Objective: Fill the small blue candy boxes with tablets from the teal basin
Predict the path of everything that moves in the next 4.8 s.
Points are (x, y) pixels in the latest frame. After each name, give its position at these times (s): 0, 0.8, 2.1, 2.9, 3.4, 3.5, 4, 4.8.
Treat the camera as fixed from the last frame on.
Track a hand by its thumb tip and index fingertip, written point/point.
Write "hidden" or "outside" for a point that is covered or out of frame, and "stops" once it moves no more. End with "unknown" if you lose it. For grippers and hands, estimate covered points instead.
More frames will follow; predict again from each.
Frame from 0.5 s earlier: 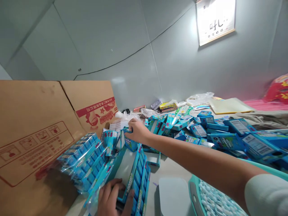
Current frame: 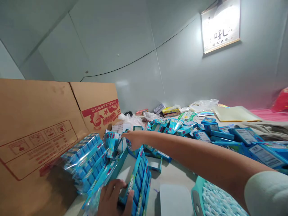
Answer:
small blue candy box: hidden hidden (229, 179) (221, 178) (234, 174) (241, 181) (234, 183) (236, 188)
handful of blue and white tablets: hidden hidden hidden hidden hidden outside outside (251, 168)
left hand: (129, 190)/(125, 185) (134, 185)/(130, 181) (233, 176)/(198, 155) (240, 187)/(213, 165) (251, 180)/(217, 159) (256, 184)/(222, 160) (253, 191)/(230, 174) (250, 196)/(234, 179)

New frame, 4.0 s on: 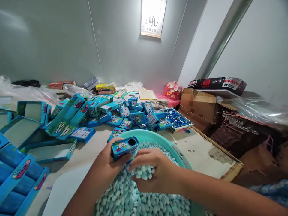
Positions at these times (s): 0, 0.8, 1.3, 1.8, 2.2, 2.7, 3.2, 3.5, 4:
small blue candy box: (125, 149) (126, 152) (128, 151) (127, 151) (128, 150) (121, 150) (122, 150) (117, 146) (108, 145)
handful of blue and white tablets: (144, 172) (134, 132) (137, 129) (135, 133) (136, 141) hidden hidden hidden hidden
left hand: (132, 151)/(126, 141) (131, 155)/(128, 144) (132, 155)/(126, 143) (132, 153)/(127, 143) (131, 153)/(126, 143) (128, 149)/(123, 140) (130, 150)/(125, 142) (126, 145)/(116, 137) (118, 139)/(108, 135)
right hand: (135, 181)/(128, 176) (129, 122)/(131, 124) (134, 118)/(131, 126) (132, 120)/(131, 130) (130, 121)/(124, 127) (125, 128)/(109, 142) (126, 141)/(121, 137) (133, 129)/(129, 129) (121, 159)/(122, 145)

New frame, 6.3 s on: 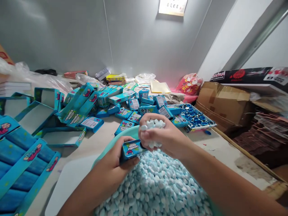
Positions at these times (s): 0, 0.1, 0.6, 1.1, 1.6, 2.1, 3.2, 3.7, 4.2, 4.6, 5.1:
small blue candy box: (133, 150) (135, 149) (135, 148) (134, 148) (136, 148) (134, 146) (127, 143) (127, 146) (117, 139) (116, 137) (122, 140)
handful of blue and white tablets: (153, 130) (152, 128) (145, 133) (143, 138) (146, 143) (142, 143) hidden hidden hidden hidden hidden
left hand: (138, 154)/(134, 141) (138, 155)/(135, 141) (138, 152)/(135, 138) (137, 150)/(134, 137) (138, 154)/(136, 136) (136, 150)/(133, 133) (133, 144)/(127, 131) (129, 143)/(123, 129) (115, 133)/(108, 124) (120, 134)/(110, 123) (128, 140)/(119, 126)
right hand: (138, 135)/(144, 131) (139, 124)/(145, 124) (141, 117)/(146, 124) (142, 117)/(142, 125) (143, 117)/(144, 127) (143, 118)/(142, 127) (139, 118)/(118, 132) (141, 114)/(123, 120) unknown

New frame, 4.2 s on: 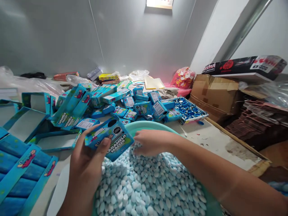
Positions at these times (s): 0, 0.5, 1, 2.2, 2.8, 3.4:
small blue candy box: (110, 138) (110, 136) (116, 138) (130, 147) stops
handful of blue and white tablets: hidden hidden (132, 159) (139, 135) (139, 134) hidden
left hand: (107, 132)/(101, 125) (113, 133)/(103, 123) (121, 138)/(113, 126) (135, 150)/(131, 138) (130, 148)/(127, 133) (133, 150)/(130, 137)

